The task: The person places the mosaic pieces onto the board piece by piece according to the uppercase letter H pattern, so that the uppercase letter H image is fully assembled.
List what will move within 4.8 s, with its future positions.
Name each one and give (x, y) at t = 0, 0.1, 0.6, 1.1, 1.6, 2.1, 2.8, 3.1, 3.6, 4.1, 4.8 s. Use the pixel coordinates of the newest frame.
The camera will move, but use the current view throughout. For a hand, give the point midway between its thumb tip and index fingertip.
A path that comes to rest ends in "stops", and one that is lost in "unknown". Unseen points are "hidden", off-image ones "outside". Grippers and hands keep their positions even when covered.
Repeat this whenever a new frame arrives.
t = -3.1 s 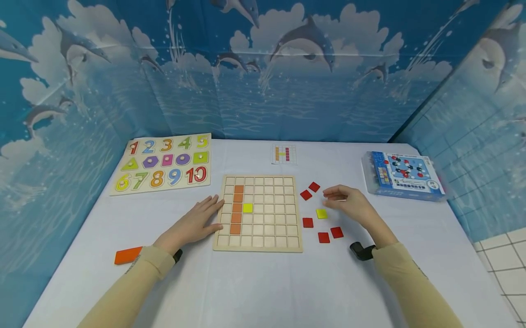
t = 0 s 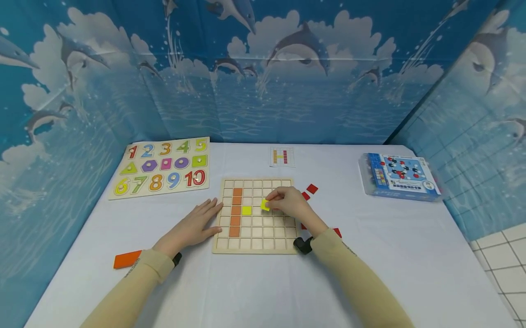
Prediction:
red square tile: (338, 232) (338, 232) (338, 232) (338, 232) (338, 232) (338, 232) (338, 232) (338, 232) (338, 232) (334, 233) (330, 223)
right hand: (275, 203) (271, 203) (266, 206) (265, 209) (264, 207) (290, 199) (336, 212) (341, 219) (340, 227) (342, 234) (339, 222)

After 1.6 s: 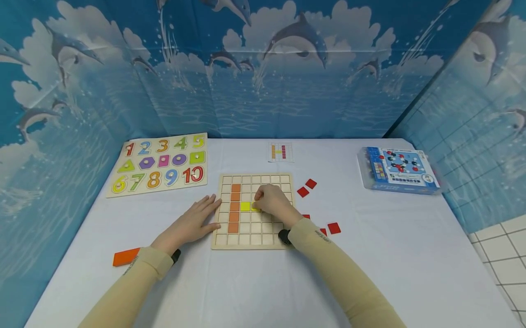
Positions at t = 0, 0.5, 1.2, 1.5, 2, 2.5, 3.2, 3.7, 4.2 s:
red square tile: (334, 228) (334, 228) (334, 228) (334, 228) (334, 228) (333, 228) (329, 219) (286, 189) (268, 188)
right hand: (263, 203) (288, 195) (335, 208) (340, 214) (339, 223) (341, 229) (338, 217) (297, 188) (277, 186)

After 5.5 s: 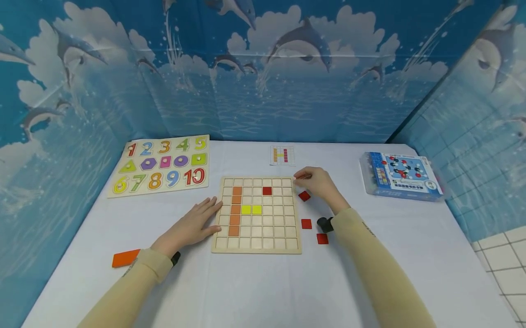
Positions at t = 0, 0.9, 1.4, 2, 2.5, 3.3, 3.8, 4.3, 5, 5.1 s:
red square tile: (312, 188) (312, 188) (312, 187) (313, 186) (314, 187) (275, 189) (267, 198) stops
right hand: (302, 179) (325, 179) (323, 183) (321, 188) (322, 186) (285, 186) (276, 195) (276, 198) (294, 186) (300, 185)

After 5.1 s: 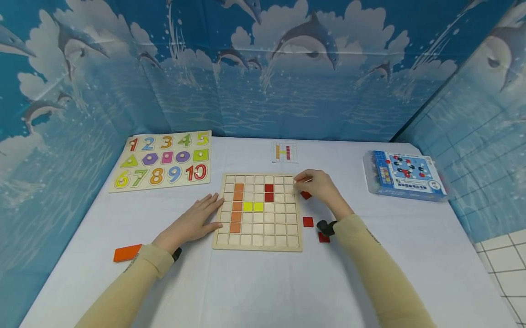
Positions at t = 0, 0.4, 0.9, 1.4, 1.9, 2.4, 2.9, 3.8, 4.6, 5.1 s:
red square tile: (306, 195) (306, 195) (306, 195) (306, 193) (309, 192) (310, 193) (313, 194) (279, 195) (270, 206) (269, 207)
right hand: (302, 183) (318, 181) (320, 183) (314, 191) (315, 193) (318, 193) (322, 192) (289, 193) (279, 203) (278, 207)

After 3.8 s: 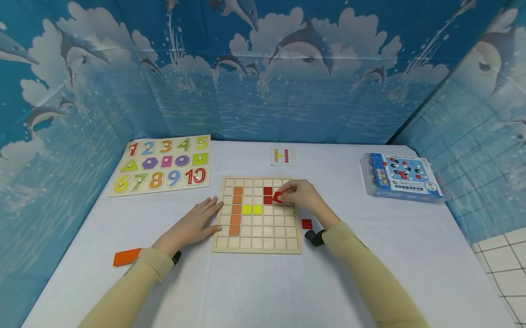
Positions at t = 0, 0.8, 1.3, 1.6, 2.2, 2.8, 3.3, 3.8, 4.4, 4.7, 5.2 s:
red square tile: (278, 197) (269, 208) stops
red square tile: (307, 224) (307, 224) (307, 224) (307, 224) (307, 224) (307, 224) (307, 224) (308, 224) (302, 214) (286, 211) (271, 216)
right hand: (287, 196) (277, 206) (277, 209) (286, 204) (316, 210) (314, 215) (314, 223) (316, 226) (312, 214) (297, 210) (281, 214)

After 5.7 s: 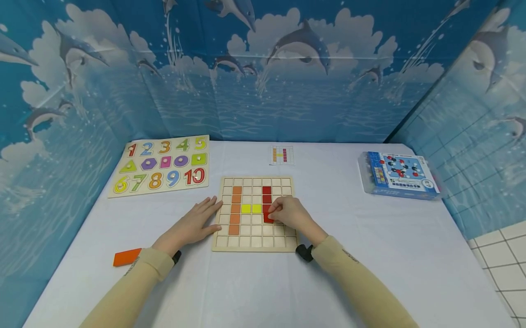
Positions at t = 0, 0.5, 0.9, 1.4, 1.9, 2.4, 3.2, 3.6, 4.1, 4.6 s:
red square tile: (322, 237) (322, 237) (322, 237) (322, 237) (322, 237) (321, 237) (322, 236) (317, 236) (291, 224) (271, 227)
right hand: (278, 216) (277, 218) (281, 216) (315, 218) (325, 228) (326, 235) (327, 238) (323, 236) (297, 224) (279, 224)

